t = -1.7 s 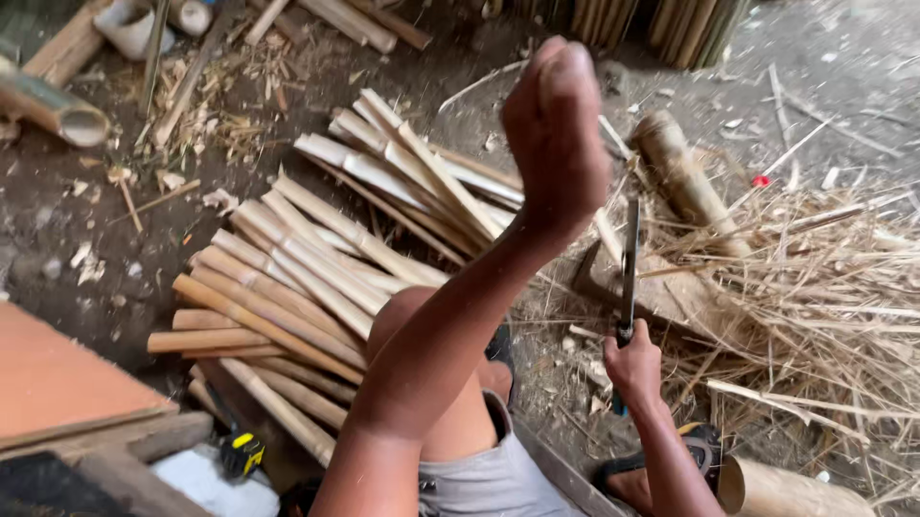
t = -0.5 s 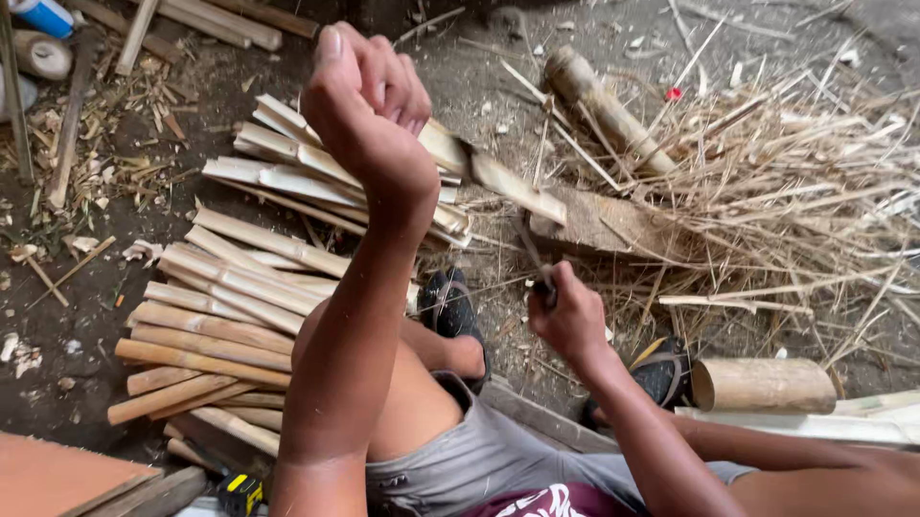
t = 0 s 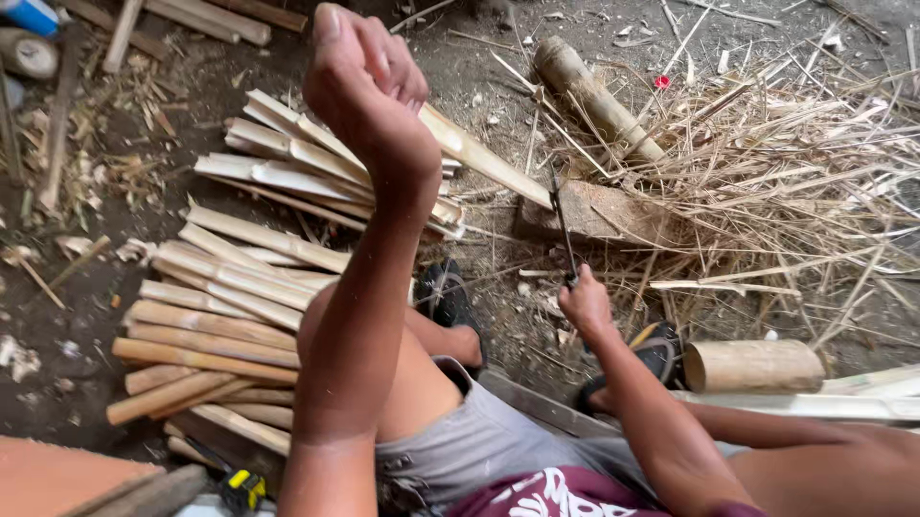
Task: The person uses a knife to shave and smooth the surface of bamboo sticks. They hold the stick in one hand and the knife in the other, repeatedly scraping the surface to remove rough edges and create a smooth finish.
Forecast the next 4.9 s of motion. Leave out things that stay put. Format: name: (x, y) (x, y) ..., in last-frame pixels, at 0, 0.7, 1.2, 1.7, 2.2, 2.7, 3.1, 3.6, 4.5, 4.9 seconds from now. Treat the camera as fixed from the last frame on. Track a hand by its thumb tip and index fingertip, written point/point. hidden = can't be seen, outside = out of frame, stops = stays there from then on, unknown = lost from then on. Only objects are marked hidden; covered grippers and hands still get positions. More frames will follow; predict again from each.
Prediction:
long knife with dark handle: (565, 244) (603, 212) (587, 267) (581, 240) (547, 195) (586, 222) (572, 222) (587, 241) (542, 186) (554, 197)
split bamboo strip: (457, 145) (507, 162) (520, 151) (524, 139) (558, 120) (527, 117) (514, 136) (563, 137) (541, 108) (564, 115)
left hand: (325, 40)/(380, 86) (391, 36)/(446, 59) (388, 57)/(449, 89) (329, 77)/(399, 113) (421, 60)/(420, 134) (349, 13)/(364, 104) (343, 5)/(377, 101) outside/(397, 42) (401, 36)/(417, 55) (433, 45)/(443, 68)
right hand: (562, 297)/(577, 286) (574, 277)/(586, 276) (582, 304)/(589, 295) (568, 290)/(579, 277) (563, 289)/(577, 277) (585, 276)/(595, 264) (581, 278)/(587, 271) (585, 287)/(599, 274) (564, 265)/(572, 262) (569, 286)/(574, 266)

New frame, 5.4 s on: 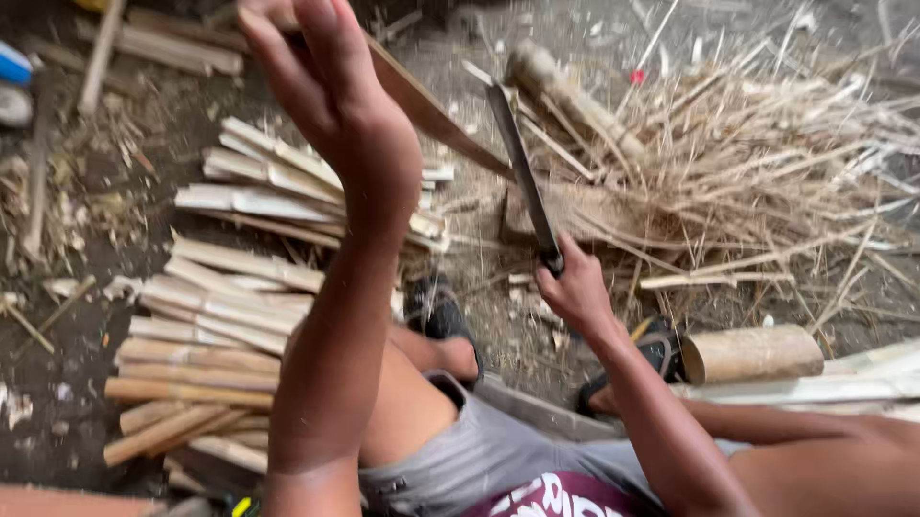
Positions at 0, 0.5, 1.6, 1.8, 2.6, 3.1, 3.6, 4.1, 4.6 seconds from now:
long knife with dark handle: (530, 198) (558, 223) (330, 211) (348, 190) (430, 111) (534, 215) (546, 229) (552, 224) (563, 245)
split bamboo strip: (410, 98) (387, 100) (224, 248) (236, 242) (258, 332) stops
split bamboo strip: hidden hidden hidden hidden (292, 111) (430, 41) (490, 75) (495, 103) (479, 108)
left hand: (304, 3)/(326, 6) (283, 19)/outside (261, 240)/(224, 254) (269, 232)/(221, 246) (320, 120)/(292, 109) (439, 32)/(458, 26) (537, 67)/(509, 65) (502, 67)/(520, 81) (485, 75)/(512, 84)
right hand: (549, 267)/(553, 245) (560, 272)/(569, 259) (364, 244)/(374, 235) (373, 226)/(383, 216) (438, 185)/(442, 177) (534, 256)/(540, 252) (544, 262)/(550, 255) (548, 258)/(558, 258) (555, 284)/(567, 285)

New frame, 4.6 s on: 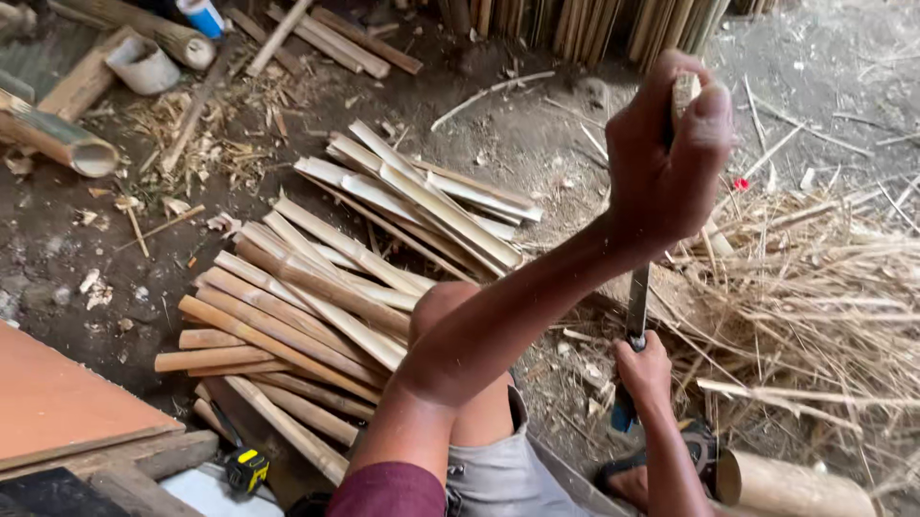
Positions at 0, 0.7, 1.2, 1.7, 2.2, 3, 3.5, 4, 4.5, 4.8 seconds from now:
long knife with dark handle: (637, 304) (641, 313) (634, 310) (633, 302) (635, 306) (640, 307) (650, 311) (663, 309) (687, 271) (667, 280)
split bamboo strip: (681, 122) (746, 127) (723, 121) (700, 109) (699, 123) (702, 128) (700, 140) (660, 176) (646, 244) (681, 262)
left hand: (710, 92)/(717, 112) (782, 112)/(770, 124) (755, 107)/(753, 121) (731, 91)/(732, 108) (728, 110)/(731, 124) (726, 120)/(732, 129) (722, 133)/(731, 128) (683, 151)/(691, 155) (668, 203)/(687, 201) (667, 249)/(676, 232)
right hand: (618, 339)/(628, 345) (621, 350)/(631, 358) (612, 349)/(623, 355) (608, 345)/(620, 349) (611, 346)/(625, 349) (618, 348)/(632, 353) (627, 352)/(638, 358) (643, 362)/(651, 362) (677, 374)/(692, 373) (651, 353)/(666, 347)

